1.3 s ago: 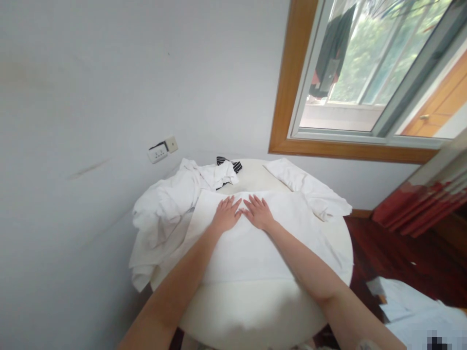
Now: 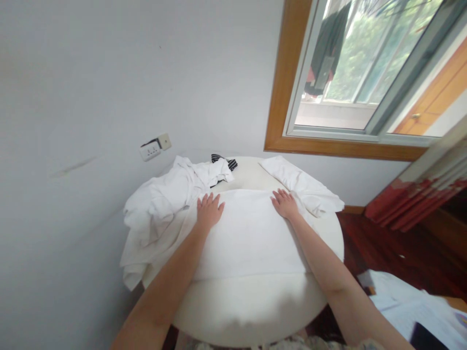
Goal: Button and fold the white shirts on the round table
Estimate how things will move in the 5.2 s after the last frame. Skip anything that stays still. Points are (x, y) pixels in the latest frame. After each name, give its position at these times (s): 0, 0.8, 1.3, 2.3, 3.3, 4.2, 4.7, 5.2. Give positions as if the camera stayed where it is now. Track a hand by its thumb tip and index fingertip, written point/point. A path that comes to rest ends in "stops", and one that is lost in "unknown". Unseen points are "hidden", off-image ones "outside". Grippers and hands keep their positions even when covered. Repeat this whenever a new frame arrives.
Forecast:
folded white shirt: (247, 235) (247, 235) (247, 235) (260, 236) (292, 241) (319, 174) (311, 184) (308, 184)
left hand: (223, 204)/(219, 195) (243, 249)/(249, 233) (213, 256)/(215, 245) (184, 269)/(182, 246) (237, 237)/(235, 227) (279, 143)/(277, 142) (279, 167)/(276, 159) (283, 177)/(275, 169)
right hand: (274, 199)/(275, 192) (282, 235)/(278, 222) (304, 230)/(313, 219) (319, 233)/(317, 227) (331, 225)/(328, 226) (349, 183)/(346, 181) (329, 194)/(328, 191) (322, 200)/(329, 195)

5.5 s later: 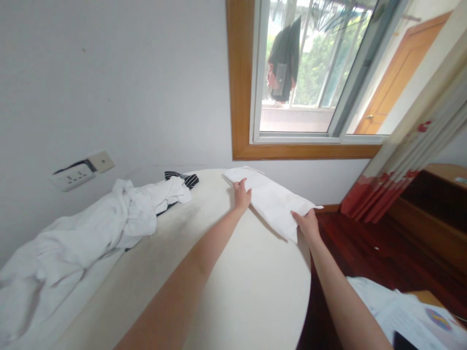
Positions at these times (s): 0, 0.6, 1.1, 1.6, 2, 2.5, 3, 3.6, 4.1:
folded white shirt: (271, 199) (267, 200) (260, 214) stops
unfolded white button-up shirt: (82, 233) (82, 233) (82, 233) (82, 233) (91, 237) (35, 256) (146, 251) (150, 248) (157, 249)
left hand: (250, 191)/(246, 182) (243, 217)/(246, 207) (177, 258)/(189, 240) (28, 260)/(51, 239) (50, 248)/(67, 237) (108, 213)/(124, 210) (247, 266)/(250, 254) (192, 250)/(200, 246) (127, 238)/(127, 225)
right hand: (292, 213)/(299, 208) (273, 213)/(275, 204) (268, 215)/(269, 208) (230, 231)/(226, 224) (236, 231)/(231, 227) (237, 231)/(231, 228) (238, 232)/(234, 229) (205, 263)/(205, 261) (195, 268)/(182, 265)

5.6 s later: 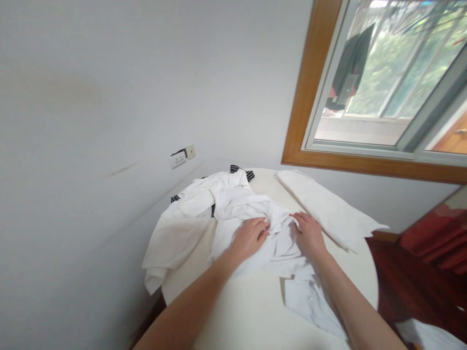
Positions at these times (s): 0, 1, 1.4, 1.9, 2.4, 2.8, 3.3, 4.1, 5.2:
unfolded white button-up shirt: (266, 236) (264, 233) (264, 234) (272, 233) (283, 230) (280, 229) (272, 221) (286, 224) (284, 249)
left hand: (267, 232)/(270, 228) (227, 212)/(226, 211) (234, 208)/(233, 201) (228, 209)/(232, 200) (219, 205)/(222, 200) (220, 205)/(221, 215) (216, 202)/(215, 213) (228, 204)/(231, 210) (264, 239)/(262, 221)
right hand: (299, 226)/(290, 216) (303, 222)/(302, 209) (276, 246)/(269, 229) (297, 242)/(286, 243) (325, 222)/(313, 217) (295, 259)/(290, 232) (303, 232)/(295, 229) (267, 233)/(265, 232) (291, 225)/(287, 225)

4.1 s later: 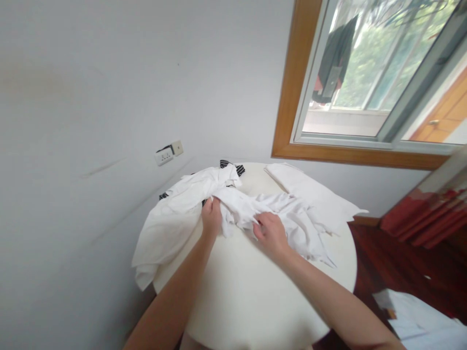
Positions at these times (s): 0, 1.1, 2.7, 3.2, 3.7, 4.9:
unfolded white button-up shirt: (274, 214) (273, 238) (243, 269) (242, 256) (254, 253) (273, 245)
left hand: (216, 198)/(220, 205) (253, 230)/(252, 213) (241, 193)/(239, 198) (241, 183)/(237, 185) (249, 194)/(245, 181) (252, 247)/(249, 245)
right hand: (256, 224)/(254, 223) (279, 215)/(275, 215) (239, 261)/(229, 245) unknown

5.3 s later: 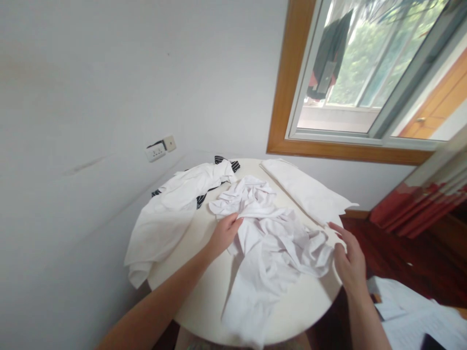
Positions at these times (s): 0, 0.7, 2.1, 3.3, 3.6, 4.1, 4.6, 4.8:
unfolded white button-up shirt: (266, 243) (260, 243) (260, 246) (262, 247) (260, 254) (259, 256) (254, 267) (253, 269)
left hand: (242, 218)/(239, 228) (263, 233)/(266, 229) (234, 227)/(243, 231) (229, 222)/(231, 220) (239, 298)/(240, 275) (189, 293)/(218, 276) (192, 338)/(211, 314) (226, 270)/(227, 267)
right hand: (334, 243)/(328, 228) (305, 255)/(301, 237) (334, 259)/(320, 247) (241, 310)/(227, 297) (294, 250)/(289, 239) (319, 249)/(310, 243) (316, 266)/(309, 255) (292, 293)/(285, 288)

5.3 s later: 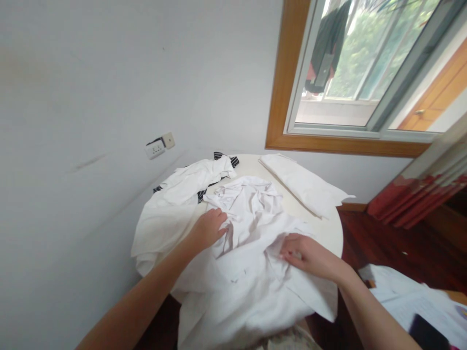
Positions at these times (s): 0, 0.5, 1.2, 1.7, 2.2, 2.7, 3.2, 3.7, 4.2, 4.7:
unfolded white button-up shirt: (252, 258) (249, 257) (248, 253) (248, 252) (248, 252) (249, 247) stops
left hand: (224, 228)/(226, 223) (217, 205)/(220, 201) (215, 211)/(220, 197) (236, 218)/(247, 207) (227, 212)/(235, 212) (212, 198)/(218, 196) (194, 199)/(200, 192) (214, 208)/(215, 204) (176, 183)/(176, 178) (228, 209)/(223, 203)
right hand: (282, 257)/(282, 263) (236, 235)/(246, 230) (262, 192)/(263, 195) (252, 209)/(247, 207) (245, 253)/(246, 248) (286, 205)/(281, 202) (303, 193)/(298, 184) (293, 201)/(286, 198) (305, 191)/(303, 191) (287, 202)/(284, 204)

